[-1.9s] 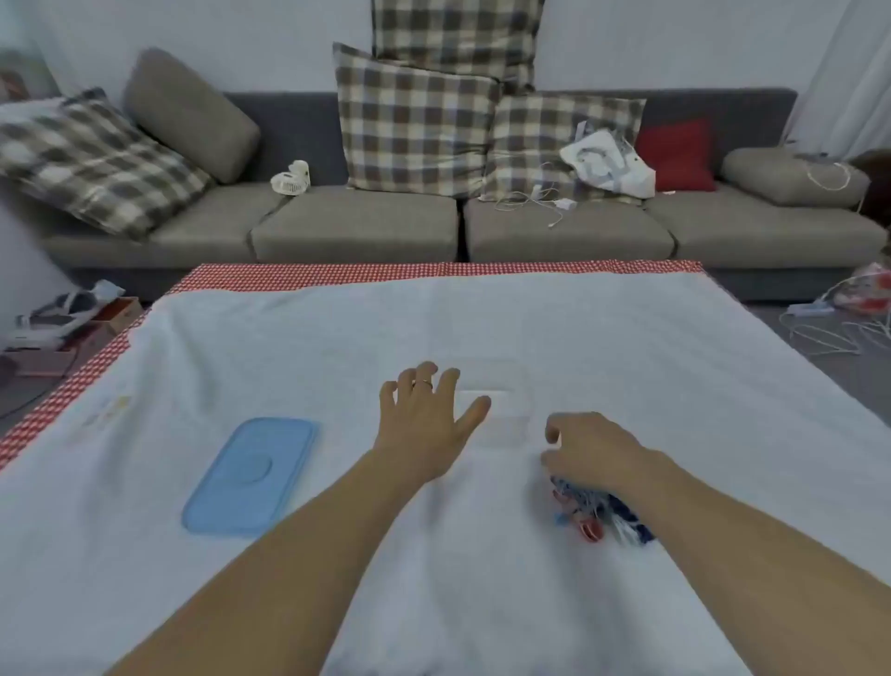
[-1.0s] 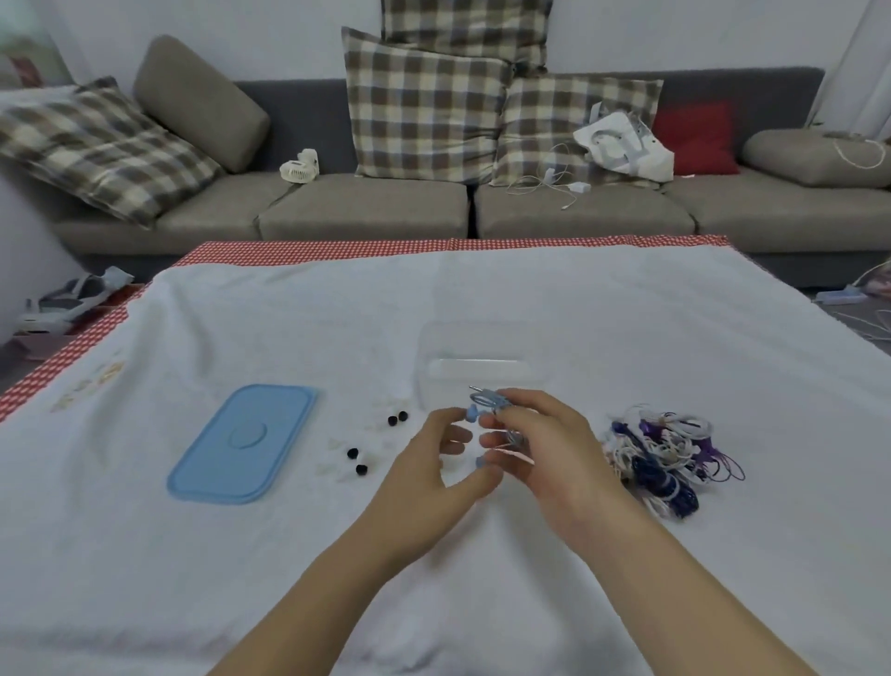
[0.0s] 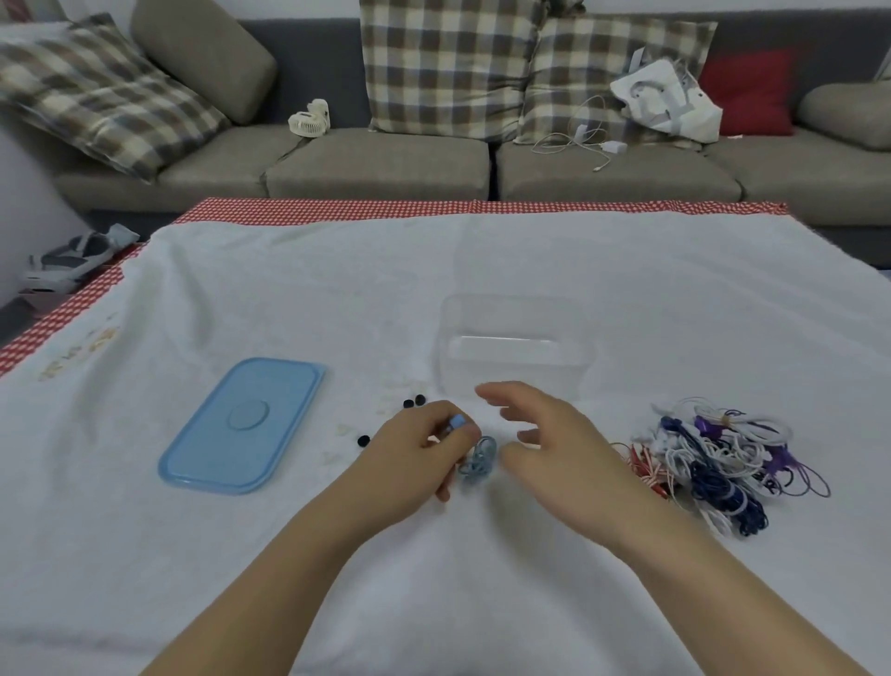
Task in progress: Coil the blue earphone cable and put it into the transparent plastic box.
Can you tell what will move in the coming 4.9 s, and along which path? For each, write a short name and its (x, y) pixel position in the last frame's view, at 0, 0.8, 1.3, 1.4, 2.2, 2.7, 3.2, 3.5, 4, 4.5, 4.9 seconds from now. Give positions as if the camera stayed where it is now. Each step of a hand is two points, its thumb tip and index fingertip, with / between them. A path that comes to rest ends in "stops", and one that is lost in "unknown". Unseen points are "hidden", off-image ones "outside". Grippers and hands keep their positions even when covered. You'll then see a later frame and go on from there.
light blue earphones: (476, 454) (483, 455) (491, 476) (475, 474) (489, 479) (495, 490) (448, 434) (452, 438) (472, 429) (514, 454) (503, 454)
left hand: (471, 424)/(473, 446) (445, 402)/(447, 413) (313, 415)/(323, 428) (320, 419)/(338, 426) (365, 435)/(374, 437) (336, 430)/(352, 435) (396, 379)/(402, 354) (407, 377)/(421, 365) (402, 383)/(411, 386) (449, 413)/(448, 412) (459, 421)/(458, 418)
right hand: (511, 444)/(472, 387) (467, 421)/(446, 423) (468, 445)/(444, 434) (465, 450)/(438, 440) (452, 438)/(435, 427) (447, 429)/(433, 424) (458, 421)/(443, 420) (469, 411)/(452, 409) (490, 408)/(477, 410) (488, 406)/(470, 403) (476, 406)/(467, 404)

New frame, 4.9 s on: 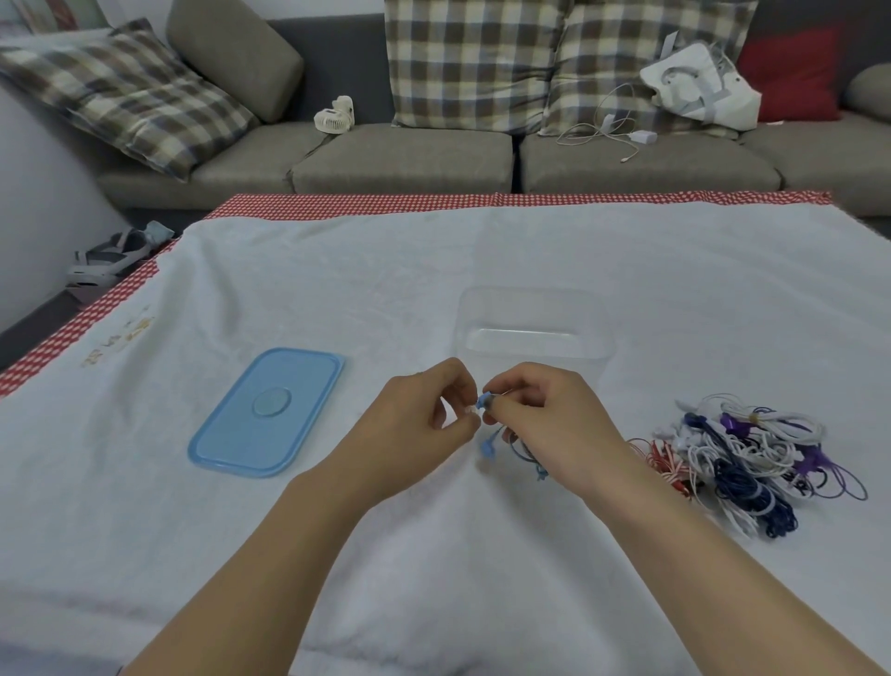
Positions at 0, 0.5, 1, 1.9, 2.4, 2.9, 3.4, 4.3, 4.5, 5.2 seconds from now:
light blue earphones: (518, 446) (517, 443) (525, 441) (523, 437) (504, 435) (500, 430) (494, 427) (502, 431) (503, 433) (497, 419)
left hand: (474, 413)/(474, 409) (469, 408)/(470, 395) (480, 399)/(477, 398) (471, 392)/(474, 383) (463, 375)/(469, 380) (460, 366)/(472, 371) (466, 362)/(477, 367) (464, 367)/(469, 372) (465, 373)/(469, 372) (458, 368)/(457, 369)
right hand: (491, 398)/(482, 395) (487, 393)/(475, 392) (487, 398)/(480, 400) (477, 384)/(472, 386) (467, 371)/(470, 382) (471, 367)/(464, 375) (479, 360)/(478, 379) (473, 365)/(471, 374) (473, 369)/(468, 378) (489, 364)/(482, 352)

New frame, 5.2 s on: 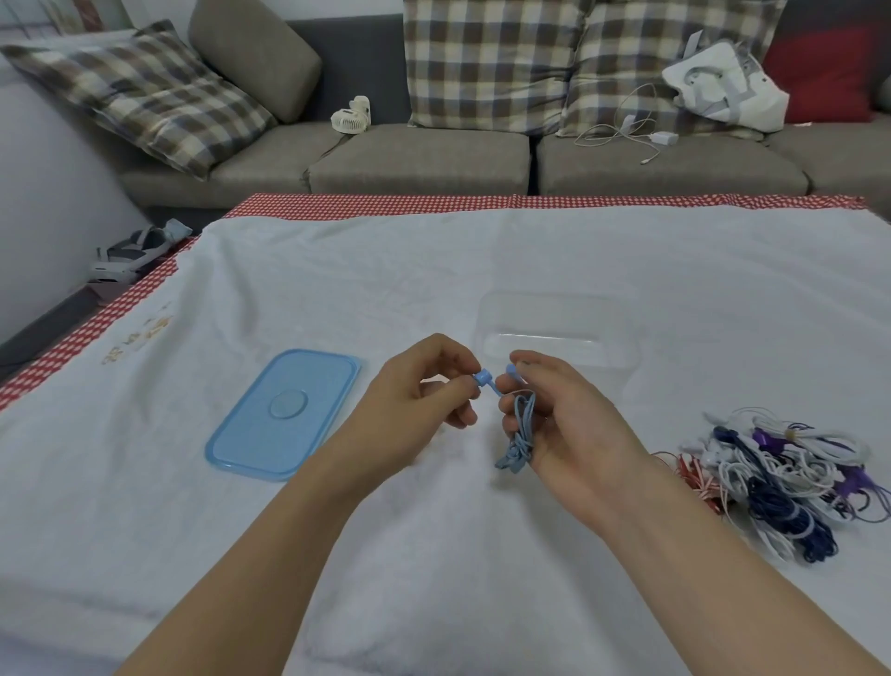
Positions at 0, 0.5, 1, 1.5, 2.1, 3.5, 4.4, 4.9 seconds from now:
light blue earphones: (519, 429) (517, 441) (523, 443) (544, 438) (535, 429) (537, 431) stops
left hand: (480, 376)/(479, 377) (408, 402)/(427, 387) (434, 384)/(442, 387) (481, 391)/(483, 394) (492, 391)/(494, 390) (499, 374)/(502, 374) (507, 364)/(504, 367) (503, 363)/(517, 367)
right hand: (511, 372)/(504, 359) (493, 394)/(480, 385) (494, 391)/(484, 380) (513, 377)/(508, 367) (519, 381)/(510, 374) (511, 370)/(511, 369) (516, 365)/(516, 360) (517, 363)/(514, 366)

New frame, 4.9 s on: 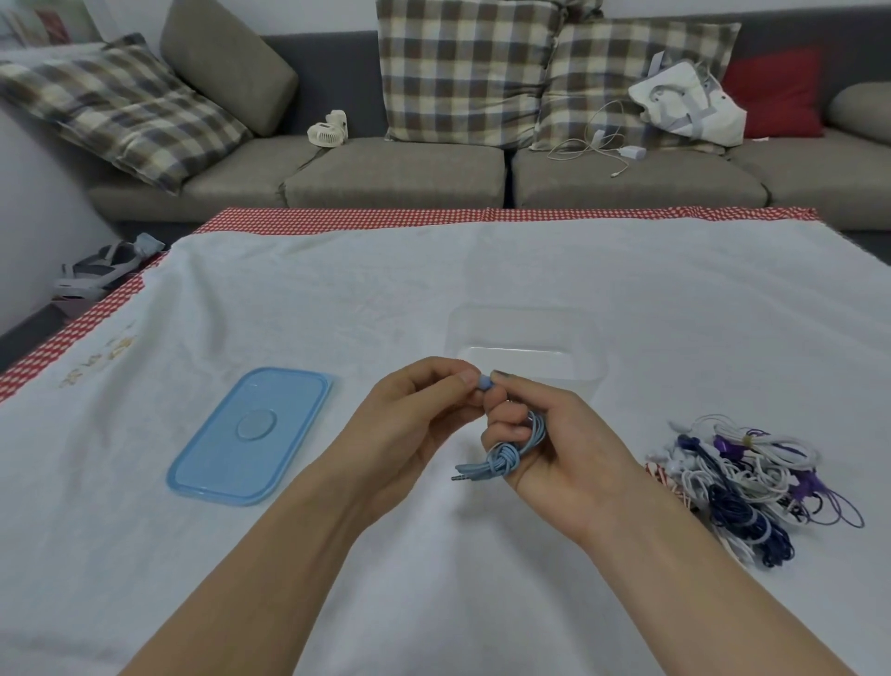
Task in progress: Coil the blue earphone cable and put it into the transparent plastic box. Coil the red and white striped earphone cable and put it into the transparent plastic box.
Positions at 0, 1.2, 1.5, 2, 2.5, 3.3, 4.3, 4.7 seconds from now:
light blue earphones: (507, 450) (498, 468) (505, 467) (508, 466) (495, 454) (488, 340) (471, 356) (471, 356)
red and white striped earphones: (664, 479) (664, 479) (664, 479) (664, 479) (664, 479) (664, 479) (638, 515) (627, 529)
left hand: (469, 379)/(483, 383) (473, 374)/(474, 366) (478, 375)/(484, 364) (485, 381)/(488, 377) (480, 372)/(478, 368) (456, 363)/(457, 333) (488, 450)/(472, 440) (483, 470)/(467, 453)
right hand: (482, 379)/(479, 382) (483, 379)/(472, 366) (494, 378)/(474, 362) (494, 382)/(487, 376) (488, 372)/(462, 362) (469, 299)/(476, 310) (632, 493)/(607, 466) (615, 470)/(592, 450)

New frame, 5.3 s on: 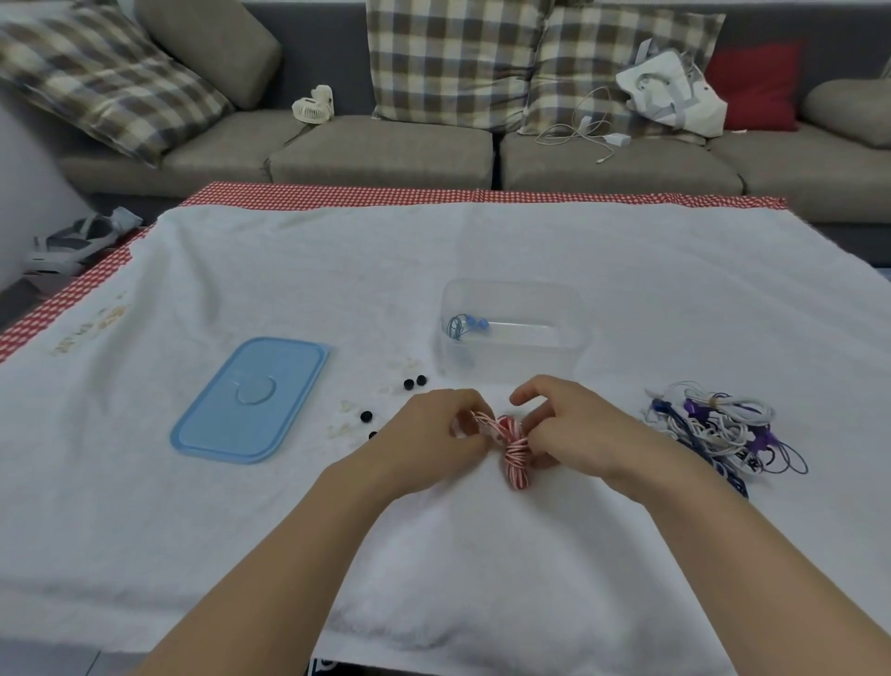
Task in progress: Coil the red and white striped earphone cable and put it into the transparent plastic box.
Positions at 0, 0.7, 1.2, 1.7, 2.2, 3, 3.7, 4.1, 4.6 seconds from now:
red and white striped earphones: (514, 449) (516, 439) (510, 426) (509, 424) (503, 417) stops
left hand: (489, 433)/(494, 427) (481, 411)/(486, 392) (482, 412)/(496, 394) (476, 411)/(477, 396) (467, 401)/(477, 386) (462, 395)/(460, 374) (470, 371)/(464, 370) (452, 392)/(461, 370) (451, 388)/(455, 369)
right hand: (536, 439)/(507, 407) (512, 439)/(499, 407) (515, 436)/(482, 404) (484, 411)/(477, 391) (480, 406)/(478, 386) (472, 398)/(470, 398) (471, 393)/(471, 382) (470, 397)/(462, 385) (463, 383)/(467, 389)

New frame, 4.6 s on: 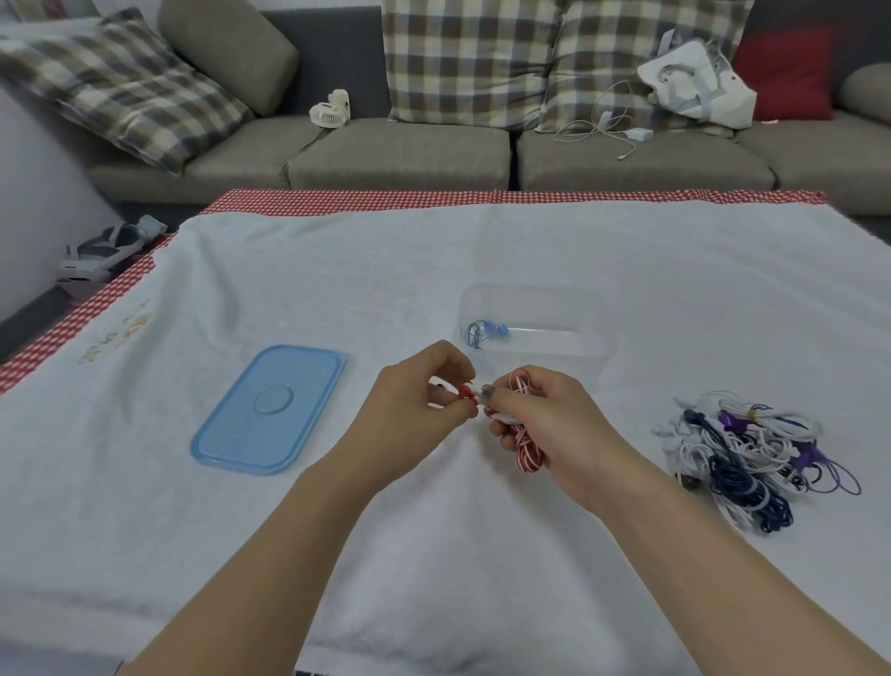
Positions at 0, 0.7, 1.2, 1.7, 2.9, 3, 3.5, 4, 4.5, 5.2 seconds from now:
red and white striped earphones: (523, 429) (509, 424) (504, 418) (496, 422) (502, 407) (502, 408) (507, 414) (510, 413) (512, 413) (520, 407)
left hand: (471, 400)/(474, 380) (465, 403)/(464, 381) (388, 416)/(403, 406) (392, 421)/(411, 416) (465, 408)/(463, 398) (465, 408)/(466, 395) (470, 390)/(468, 391) (459, 388)/(462, 385) (460, 373)/(464, 373) (472, 368)/(476, 368)
right hand: (483, 394)/(487, 400) (468, 398)/(470, 405) (490, 421)/(486, 415) (481, 427)/(474, 431) (486, 392)/(473, 388) (487, 390)/(475, 390) (478, 386)/(482, 392) (478, 378)/(473, 384) (477, 373)/(474, 379) (485, 368)/(487, 376)

